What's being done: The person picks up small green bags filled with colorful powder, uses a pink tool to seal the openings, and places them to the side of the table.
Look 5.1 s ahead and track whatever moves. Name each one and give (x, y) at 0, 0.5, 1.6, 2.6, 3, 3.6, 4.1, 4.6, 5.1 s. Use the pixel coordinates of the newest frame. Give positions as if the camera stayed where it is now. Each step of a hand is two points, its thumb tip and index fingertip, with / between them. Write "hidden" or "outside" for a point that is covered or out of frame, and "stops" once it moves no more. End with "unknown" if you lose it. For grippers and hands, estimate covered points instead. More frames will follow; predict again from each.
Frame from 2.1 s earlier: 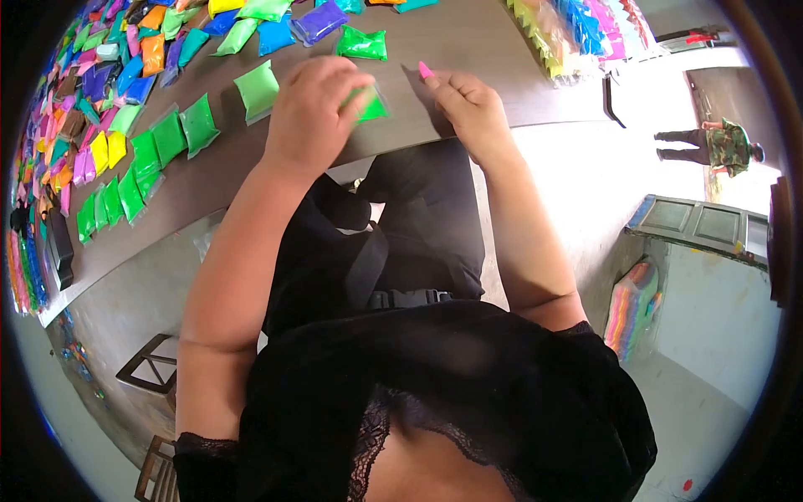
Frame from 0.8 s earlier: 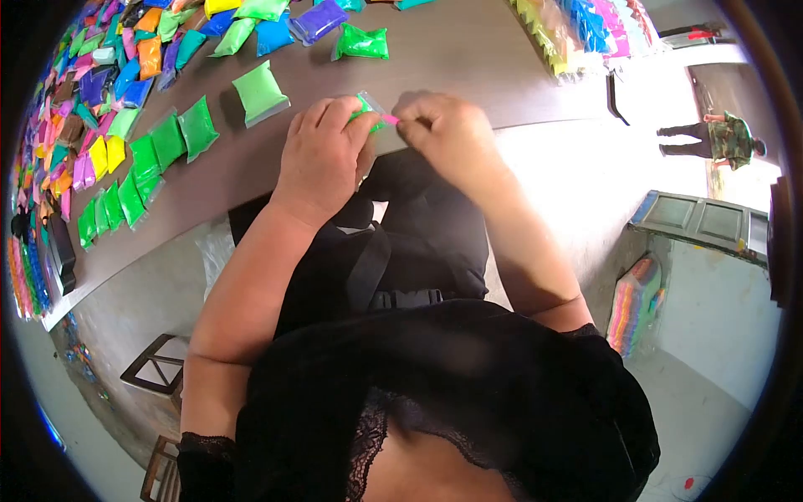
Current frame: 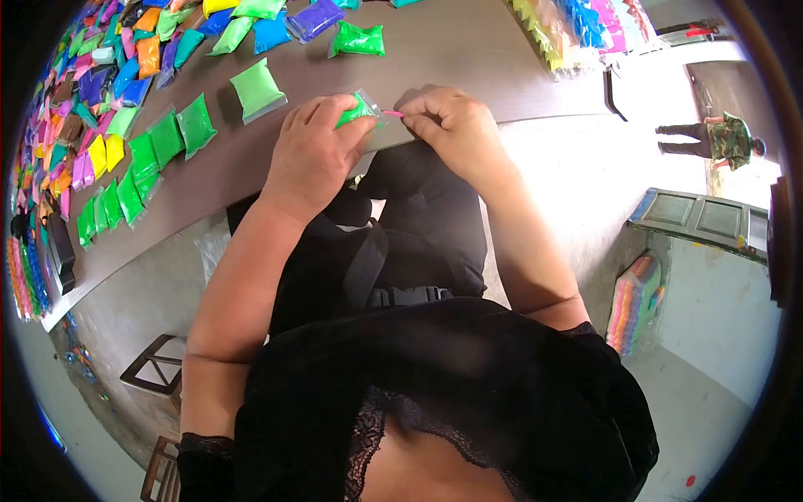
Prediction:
small green plastic bag: (349, 115) (348, 116) (397, 145) (361, 116) stops
small pink tool: (394, 114) (394, 127) (443, 98) (403, 101) (400, 107) stops
left hand: (356, 140)/(372, 122) (353, 138)/(366, 123) (379, 108)/(410, 114) (372, 131)/(371, 101) (373, 135)/(372, 102) unknown
right hand: (411, 117)/(408, 112) (421, 116)/(401, 114) (426, 119)/(420, 117) (415, 107)/(416, 98) (412, 111)/(410, 106) stops

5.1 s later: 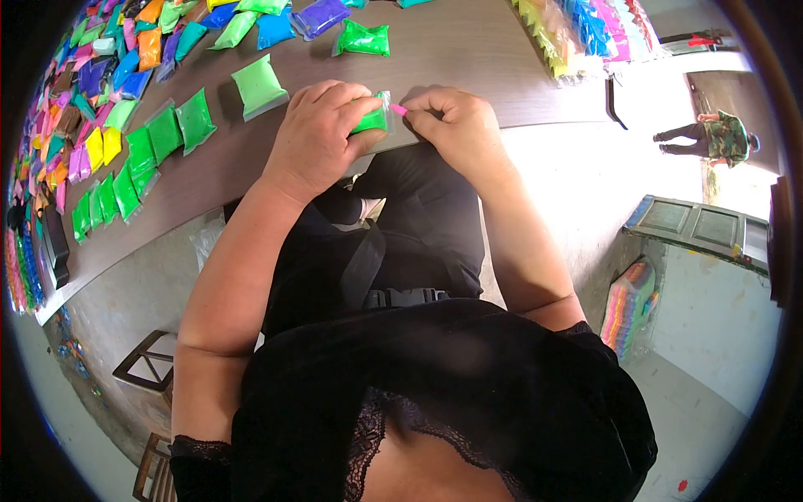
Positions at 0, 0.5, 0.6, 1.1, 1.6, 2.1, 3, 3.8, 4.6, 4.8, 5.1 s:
small green plastic bag: (363, 115) (364, 118) (364, 116) (360, 108) (369, 121) (372, 126) (384, 132) (392, 148) (370, 133) (373, 131) (364, 124)
small pink tool: (399, 110) (390, 118) (389, 126) (425, 77) (432, 87) (434, 88) (433, 95) (420, 107) (367, 109) (380, 108) (402, 105)
left hand: (375, 138)/(378, 101) (374, 138)/(378, 100) (374, 138)/(378, 101) (372, 127)/(372, 91) (377, 146)/(386, 111) (384, 153)/(389, 116) (389, 158)/(399, 124) (387, 167)/(416, 127) (371, 146)/(391, 113) (368, 143)/(384, 112) (365, 144)/(375, 118)
right hand: (412, 116)/(408, 110) (403, 121)/(398, 113) (404, 130)/(400, 121) (406, 97)/(407, 116) (411, 106)/(408, 119) (415, 110)/(406, 117) (415, 119)/(409, 122) (413, 139)/(410, 135) (383, 126)/(390, 120) (389, 120)/(396, 113) (406, 118)/(414, 111)

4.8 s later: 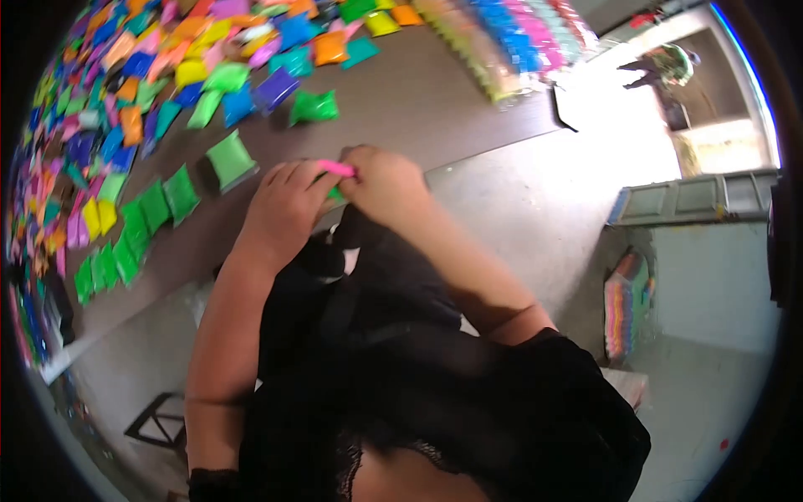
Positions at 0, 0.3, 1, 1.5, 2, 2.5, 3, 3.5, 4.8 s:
small pink tool: (335, 168) (353, 163) (341, 172) (338, 166) (337, 163) (329, 163) (341, 157) (329, 153) (362, 146)
left hand: (327, 202)/(336, 173) (327, 202)/(330, 179) (327, 201)/(329, 179) (328, 202)/(327, 181) (329, 200)/(329, 181) (329, 200)/(330, 179) (327, 200)/(327, 180) (326, 200)/(327, 181) (302, 155)/(316, 137)
right hand: (344, 178)/(350, 170) (357, 174)/(364, 166) (355, 174)/(360, 173) (353, 168)/(355, 163) (349, 166)/(351, 160) (343, 172)/(345, 166) (351, 159)/(355, 158) (340, 148)/(350, 148) (351, 164)/(351, 165)

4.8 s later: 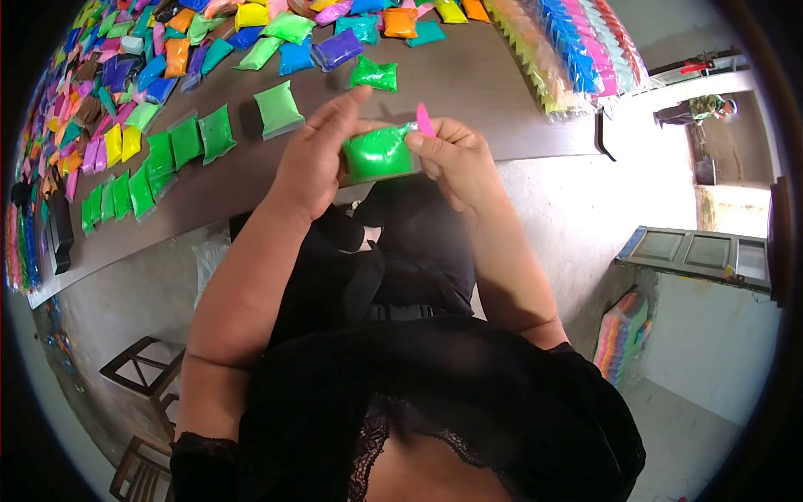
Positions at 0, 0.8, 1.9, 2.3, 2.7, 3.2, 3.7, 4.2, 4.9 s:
small green plastic bag: (379, 153) (354, 120) (373, 133) (372, 133) (370, 122) (371, 120) (369, 120) (374, 133) (374, 132)
small pink tool: (424, 122) (414, 116) (383, 117) (382, 121) (411, 99) (385, 100) (367, 105) (393, 124) (392, 115)
left hand: (365, 115)/(379, 102) (369, 123)/(363, 81) (370, 161)/(373, 127) (372, 161)/(374, 128) (369, 162)/(380, 130) stops
right hand: (410, 136)/(409, 137) (407, 127)/(402, 134) (397, 126)/(399, 122) (399, 123)/(402, 122) (422, 113)/(422, 108) (398, 105)/(399, 107) (383, 104)/(386, 106) (409, 137)/(406, 131) (407, 123)/(409, 121)

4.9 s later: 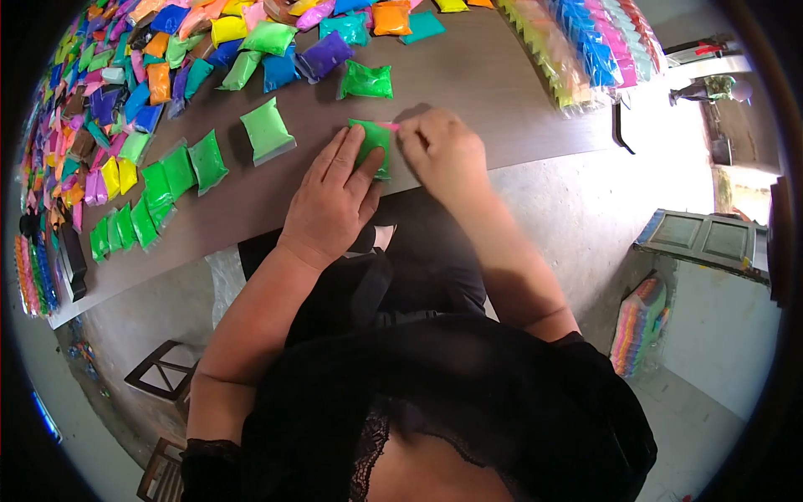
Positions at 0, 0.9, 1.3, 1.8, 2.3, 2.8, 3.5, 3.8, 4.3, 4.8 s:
small green plastic bag: (369, 148) (369, 143) (363, 142) (363, 139) (360, 138) (358, 128) (367, 139) (367, 136) (365, 123) (373, 147)
small pink tool: (389, 125) (408, 103) (378, 139) (377, 114) (360, 101) (403, 104) (380, 102) (416, 89) (419, 93) (422, 93)
left hand: (370, 184)/(378, 151) (343, 168)/(362, 144) (368, 181)/(375, 151) (371, 182)/(376, 153) (369, 181)/(376, 150) (376, 173)/(372, 142) (379, 176)/(376, 142) (363, 149)/(355, 113) (363, 140)/(360, 97) (377, 176)/(382, 135)
right hand: (406, 133)/(408, 131) (423, 118)/(424, 117) (397, 144)/(398, 141) (392, 118)/(395, 118) (381, 106)/(382, 101) (418, 116)/(419, 110) (397, 107)/(396, 106) (434, 101)/(433, 97) (435, 106)/(436, 102) (436, 106)/(437, 102)

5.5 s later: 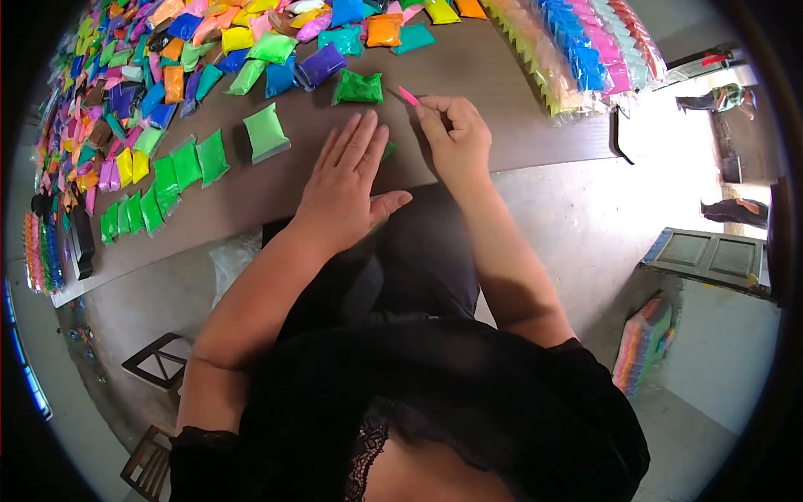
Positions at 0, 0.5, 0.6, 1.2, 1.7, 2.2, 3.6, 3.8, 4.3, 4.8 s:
small green plastic bag: (368, 153) (414, 135) (414, 135) (406, 135) stops
small pink tool: (409, 97) (474, 93) (465, 104) (459, 109) (425, 125) (390, 143) (413, 116) (434, 112) (424, 134) (419, 128)
left hand: (396, 193)/(386, 132) (407, 145)/(406, 97) (364, 143)/(372, 111) (376, 198)/(389, 160) (373, 203)/(385, 161) (371, 198)/(384, 161) (373, 194)/(388, 160) stops
right hand: (422, 111)/(422, 107) (479, 108)/(478, 105) (477, 118)/(477, 113) (462, 125)/(464, 115) (396, 167)/(399, 157) (400, 161)/(404, 152) (429, 126)/(432, 127) (445, 130)/(447, 129) (437, 146)/(440, 145) (438, 139)/(442, 136)

